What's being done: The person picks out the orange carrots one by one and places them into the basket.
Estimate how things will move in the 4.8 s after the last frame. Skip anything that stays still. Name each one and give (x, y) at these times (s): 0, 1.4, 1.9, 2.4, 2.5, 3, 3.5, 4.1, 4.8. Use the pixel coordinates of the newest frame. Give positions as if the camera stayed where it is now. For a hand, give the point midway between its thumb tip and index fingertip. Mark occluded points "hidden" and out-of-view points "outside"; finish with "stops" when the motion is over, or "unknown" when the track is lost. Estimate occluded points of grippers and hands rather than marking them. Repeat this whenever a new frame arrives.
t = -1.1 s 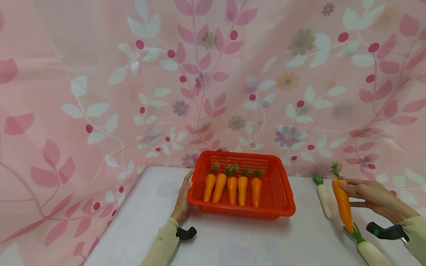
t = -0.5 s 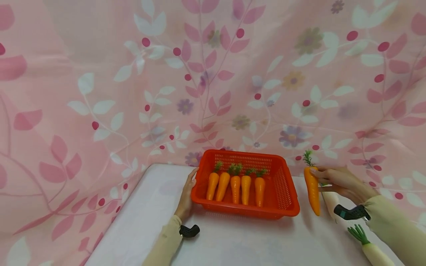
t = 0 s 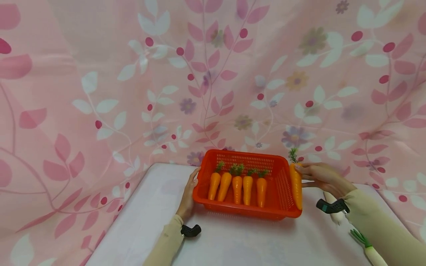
orange carrot with green top: (296, 185) (274, 189) (274, 190) (273, 193) stops
right hand: (293, 167) (271, 177) (269, 177) (267, 179) (267, 176) (266, 183) (266, 184) (265, 181) (264, 180)

